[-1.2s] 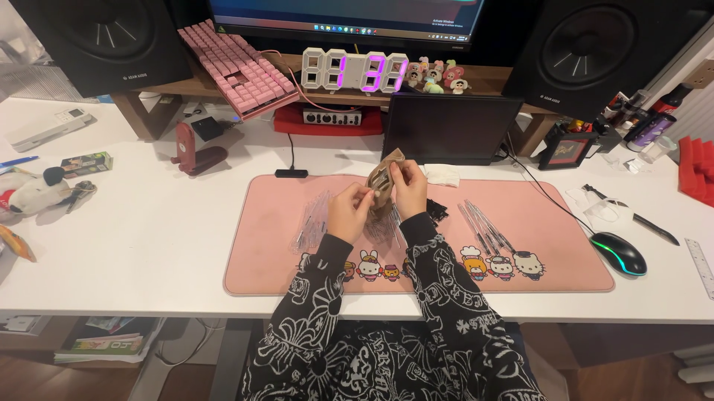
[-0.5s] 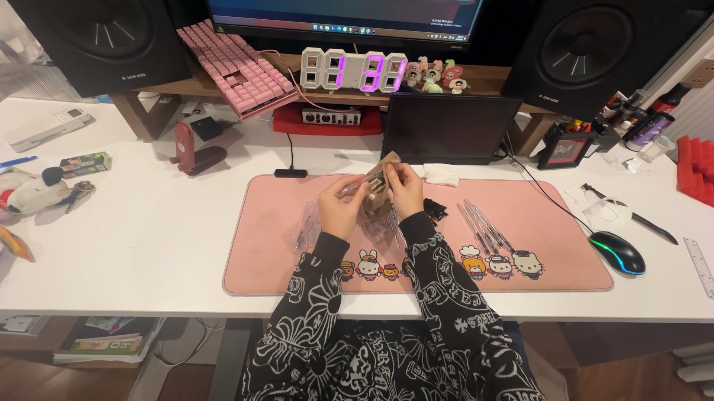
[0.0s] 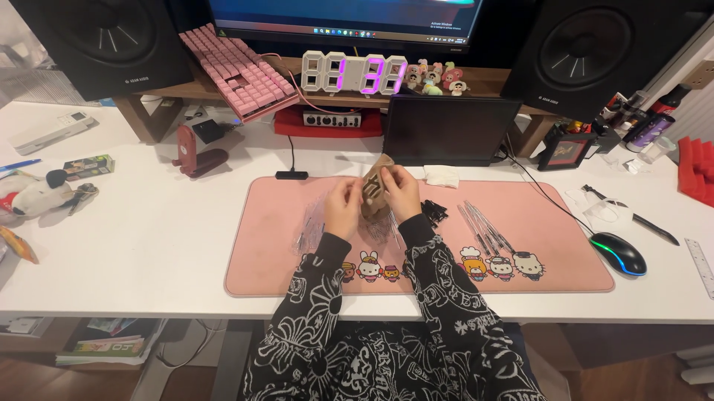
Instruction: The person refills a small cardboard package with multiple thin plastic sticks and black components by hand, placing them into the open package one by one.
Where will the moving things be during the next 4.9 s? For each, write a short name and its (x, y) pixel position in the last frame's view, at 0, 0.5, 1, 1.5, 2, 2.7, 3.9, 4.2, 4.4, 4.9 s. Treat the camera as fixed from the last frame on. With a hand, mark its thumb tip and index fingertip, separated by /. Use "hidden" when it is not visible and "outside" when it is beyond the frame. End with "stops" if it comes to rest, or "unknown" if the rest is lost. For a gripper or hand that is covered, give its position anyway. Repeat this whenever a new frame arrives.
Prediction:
brown cardboard package: (376, 186) (379, 185) (381, 185) (381, 184) (382, 185) (383, 185) (357, 187) stops
thin clear plastic stick: (368, 187) (368, 189) (371, 190) (372, 190) (373, 190) (373, 188) (349, 163) stops
left hand: (359, 181)/(364, 186) (371, 190)/(366, 183) (370, 192)/(369, 190) (371, 195)/(370, 192) (369, 192)/(371, 193) (370, 193)/(368, 189) (341, 175)/(344, 176) stops
right hand: (383, 167)/(380, 169) (384, 168)/(381, 168) (388, 167)/(386, 166) (388, 166)/(386, 169) (391, 165)/(385, 168) (390, 164)/(386, 165) (368, 207)/(363, 205) (360, 203)/(351, 195) (369, 212)/(367, 207) (383, 246)/(385, 242)

